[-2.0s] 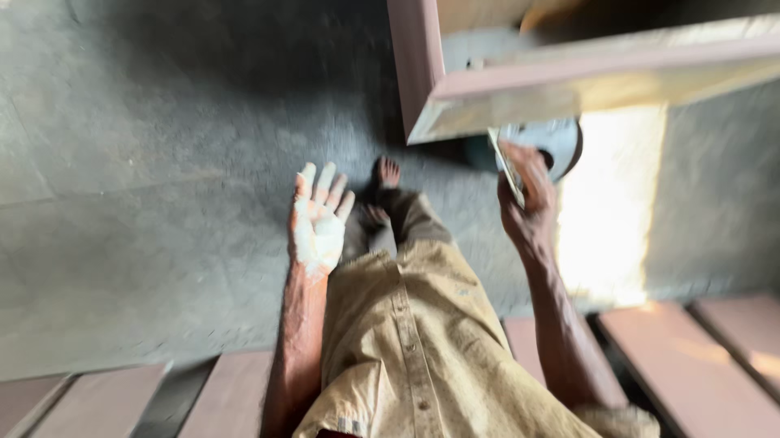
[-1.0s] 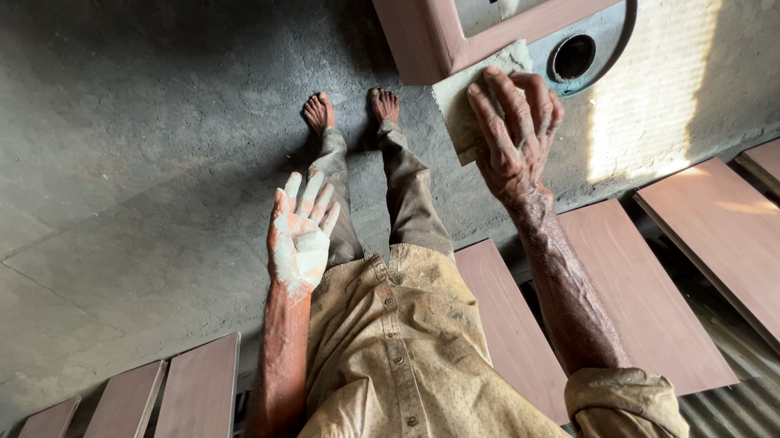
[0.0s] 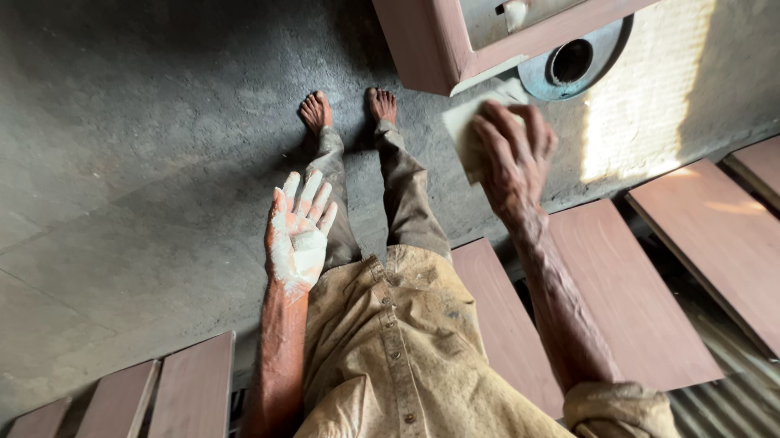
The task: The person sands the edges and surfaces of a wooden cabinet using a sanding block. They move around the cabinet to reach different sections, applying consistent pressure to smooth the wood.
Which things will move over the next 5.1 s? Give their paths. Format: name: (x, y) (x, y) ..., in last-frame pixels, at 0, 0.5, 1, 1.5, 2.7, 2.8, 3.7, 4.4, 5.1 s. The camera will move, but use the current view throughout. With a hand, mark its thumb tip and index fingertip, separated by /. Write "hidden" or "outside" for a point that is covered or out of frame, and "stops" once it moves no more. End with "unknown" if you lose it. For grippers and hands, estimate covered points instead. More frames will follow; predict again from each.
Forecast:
flat putty-coated scraper blade: (483, 127) (500, 111) (514, 113) (521, 110) (532, 106) (535, 154) (536, 110) (415, 260) (453, 283)
left hand: (274, 194)/(297, 173) (283, 191)/(308, 168) (293, 180)/(318, 157) (283, 182)/(310, 158) (276, 181)/(306, 157) (280, 178)/(310, 153) (275, 187)/(303, 161) (327, 177)/(369, 141) (331, 182)/(408, 158)
right hand: (467, 138)/(480, 109) (492, 130)/(496, 96) (508, 138)/(518, 101) (507, 141)/(518, 101) (534, 141)/(530, 110) (543, 149)/(536, 129) (538, 132)/(535, 94) (413, 271)/(413, 233) (469, 271)/(443, 277)

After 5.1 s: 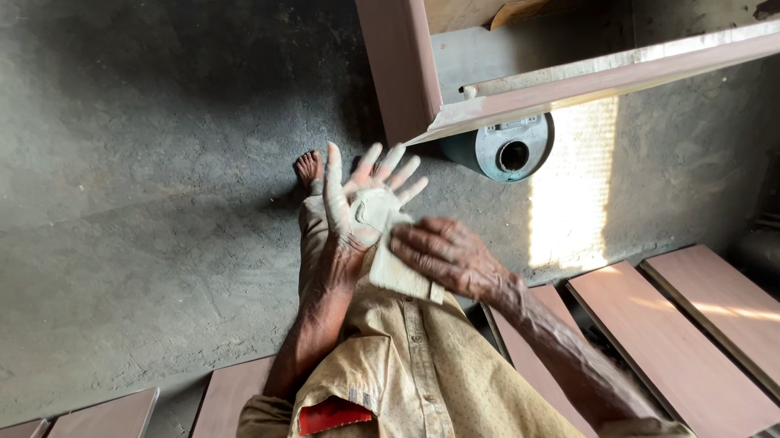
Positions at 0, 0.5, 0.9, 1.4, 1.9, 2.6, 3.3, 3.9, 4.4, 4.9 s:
flat putty-coated scraper blade: (407, 258) (523, 119) (511, 107) (476, 127) (361, 108) (122, 35) outside outside outside outside
left hand: (324, 140)/(383, 127) (261, 169)/(315, 133) (263, 187)/(309, 148) (283, 157)/(323, 112) (44, 76)/outside outside outside unknown
right hand: (421, 255)/(399, 245) (522, 129)/(518, 112) (507, 116)/(501, 114) (488, 149)/(477, 135) (362, 129)/(355, 119) (119, 38)/(113, 35) outside outside outside outside

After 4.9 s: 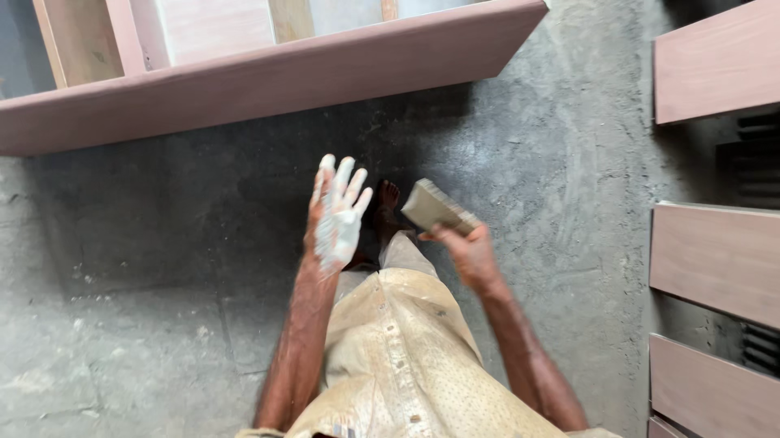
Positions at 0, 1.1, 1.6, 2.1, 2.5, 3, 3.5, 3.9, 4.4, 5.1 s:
flat putty-coated scraper blade: (439, 211) (511, 141) (519, 66) (519, 48) (518, 86) (524, 47) (529, 45) (525, 56) (533, 34) (533, 44)
left hand: (322, 179)/(331, 159) (332, 151)/(332, 157) (331, 192)/(335, 193) (328, 203)/(330, 210) (334, 204)/(341, 203) (340, 191)/(346, 196) (351, 179)/(360, 183) (343, 175)/(352, 181) (357, 162)/(369, 167) (351, 139)/(365, 148)
right hand: (434, 227)/(428, 210) (503, 143)/(510, 127) (504, 78)/(520, 59) (500, 61)/(517, 41) (514, 111)/(512, 83) (518, 58)/(524, 42) (517, 56)/(530, 38) (523, 62)/(525, 42) (530, 43)/(537, 18) (530, 56)/(538, 34)

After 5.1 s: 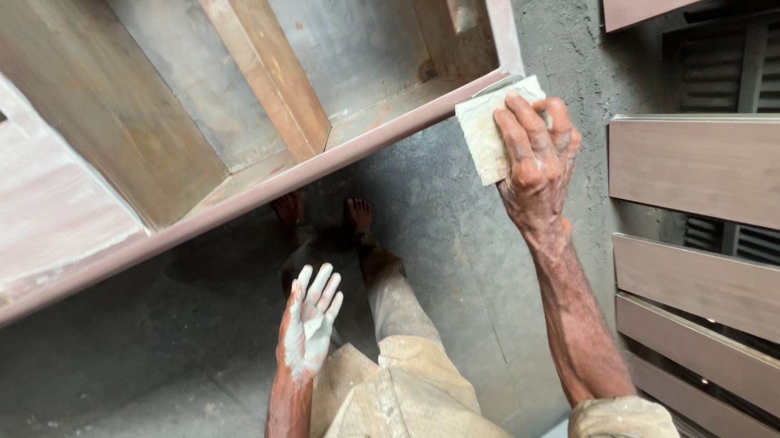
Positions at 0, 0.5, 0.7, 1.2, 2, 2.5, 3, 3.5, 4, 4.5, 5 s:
flat putty-coated scraper blade: (500, 128) (495, 120) (499, 156) (499, 116) (511, 121) (496, 116) (507, 125) (494, 115) (498, 199) (431, 319) (438, 151)
left hand: (293, 287)/(311, 266) (281, 286)/(300, 267) (286, 283)/(305, 263) (277, 277)/(298, 258) (288, 272)/(309, 251) (277, 275)/(300, 256) (289, 267)/(310, 245) (278, 271)/(302, 253) (324, 247)/(344, 223) (326, 231)/(352, 190) (271, 267)/(300, 226)
right hand: (497, 139)/(504, 118) (488, 132)/(495, 108) (492, 156)/(495, 132) (493, 127)/(498, 102) (511, 140)/(516, 109) (495, 129)/(497, 102) (515, 137)/(511, 110) (495, 134)/(492, 102) (508, 213)/(497, 182) (427, 319)/(417, 302) (450, 165)/(443, 135)

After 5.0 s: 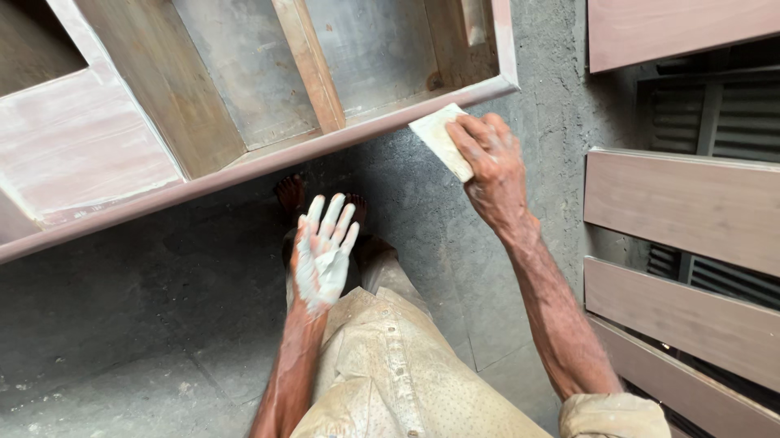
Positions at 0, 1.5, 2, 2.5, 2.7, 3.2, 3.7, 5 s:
flat putty-coated scraper blade: (446, 140) (451, 250) (464, 122) (440, 186) (400, 248) (459, 240) (511, 167) (494, 127)
left hand: (298, 222)/(321, 195) (336, 176)/(373, 137) (274, 215)/(306, 185) (284, 194)/(318, 164) (306, 167)/(343, 134) (439, 168)/(422, 139) (385, 190)/(372, 169) (334, 221)/(338, 207)
right hand: (454, 153)/(452, 126) (447, 254)/(450, 232) (485, 142)/(469, 111) (453, 198)/(439, 176) (403, 250)/(398, 231) (458, 253)/(454, 230) (501, 176)/(512, 154) (487, 136)/(491, 122)

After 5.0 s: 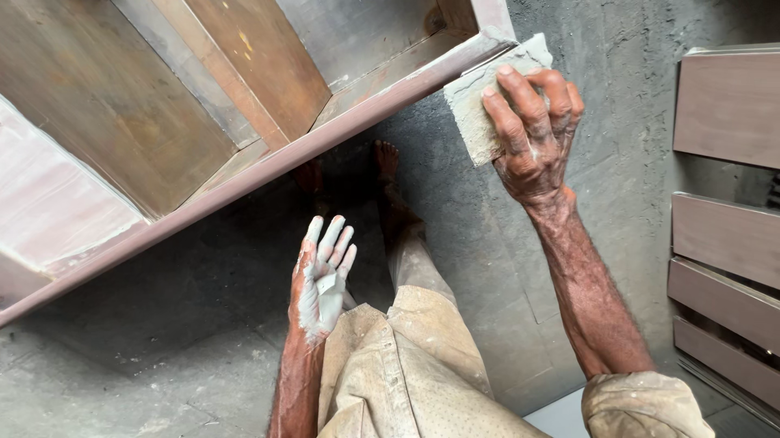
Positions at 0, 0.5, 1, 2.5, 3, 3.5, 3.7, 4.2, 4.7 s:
flat putty-coated scraper blade: (496, 99) (509, 108) (502, 92) (522, 126) (493, 85) (492, 89) (513, 151) (404, 279) (454, 280)
right hand: (489, 110)/(487, 93) (495, 128)/(508, 105) (494, 105)/(496, 87) (502, 130)/(508, 107) (493, 102)/(487, 73) (506, 110)/(496, 89) (526, 159)/(512, 135) (398, 291)/(395, 265) (447, 291)/(443, 285)

